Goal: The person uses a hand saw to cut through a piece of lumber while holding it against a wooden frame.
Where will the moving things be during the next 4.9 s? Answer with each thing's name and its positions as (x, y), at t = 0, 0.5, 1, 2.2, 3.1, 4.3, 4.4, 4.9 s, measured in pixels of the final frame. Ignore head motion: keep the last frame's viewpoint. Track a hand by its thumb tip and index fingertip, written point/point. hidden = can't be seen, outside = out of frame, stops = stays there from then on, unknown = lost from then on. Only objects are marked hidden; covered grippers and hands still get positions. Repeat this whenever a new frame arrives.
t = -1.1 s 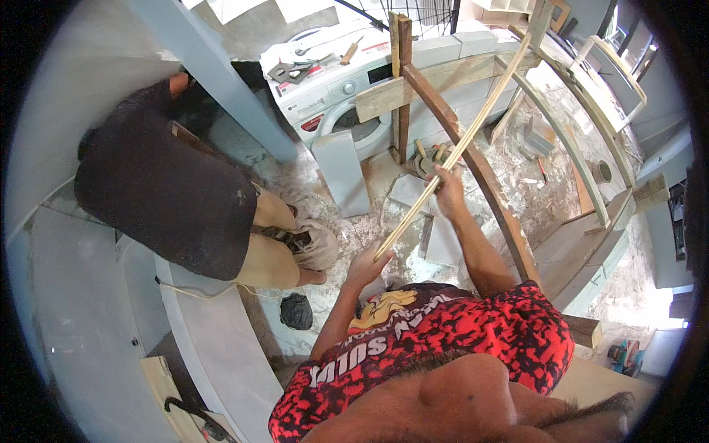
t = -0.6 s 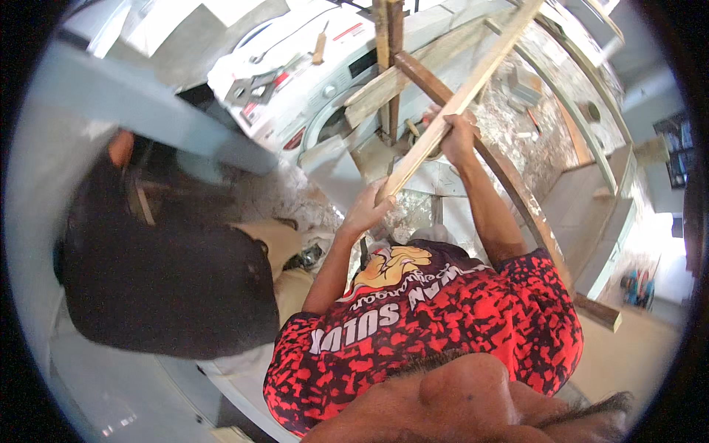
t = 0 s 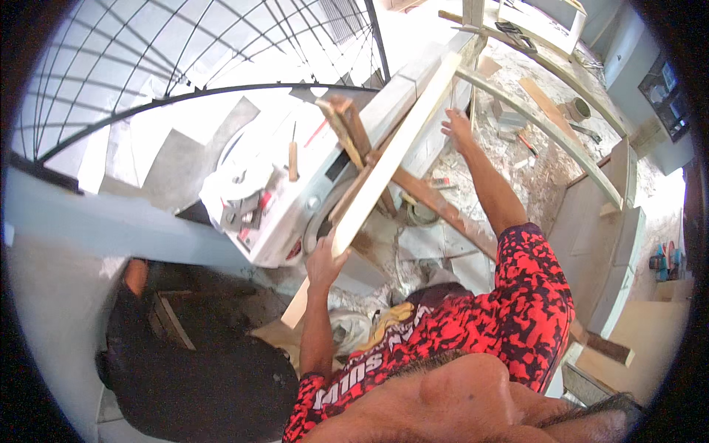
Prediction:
long pale lumber strip: (380, 177) (386, 154) (383, 152) (382, 169) (383, 169) (428, 164) (444, 172) (463, 177)
left hand: (348, 252)/(332, 230) (341, 239)/(324, 219) (339, 229)/(323, 211) (370, 185)/(356, 171) (373, 180)/(358, 172) (414, 208)/(399, 191) (423, 227)/(410, 210) (452, 222)/(440, 204)
right hand: (447, 110)/(452, 109) (449, 68)/(456, 62) (448, 63)/(447, 60) (456, 65)/(453, 62) (454, 61)/(452, 59) (531, 76)/(527, 72) (558, 105)/(549, 98) (497, 339)/(497, 339)

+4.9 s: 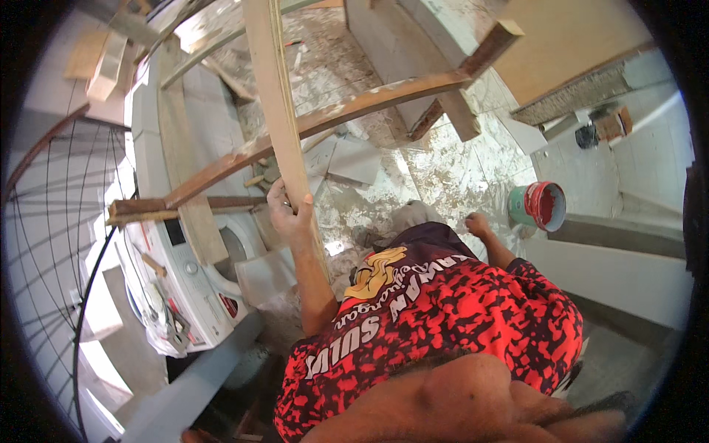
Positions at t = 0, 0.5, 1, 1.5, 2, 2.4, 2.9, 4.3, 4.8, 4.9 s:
long pale lumber strip: (282, 127) (379, 64) (364, 0) outside outside outside outside outside outside outside
hand saw: outside outside outside outside outside outside hidden (159, 55) (167, 21) outside
left hand: (310, 194)/(283, 180) (368, 151)/(349, 126) (373, 63)/(353, 52) outside outside outside/(277, 0) outside/(262, 2) outside outside outside
right hand: (466, 220)/(465, 220) (474, 224)/(474, 223) (503, 160)/(501, 157) (512, 108)/(512, 113) outside outside outside (161, 48)/(165, 45) (155, 15)/(155, 15) outside

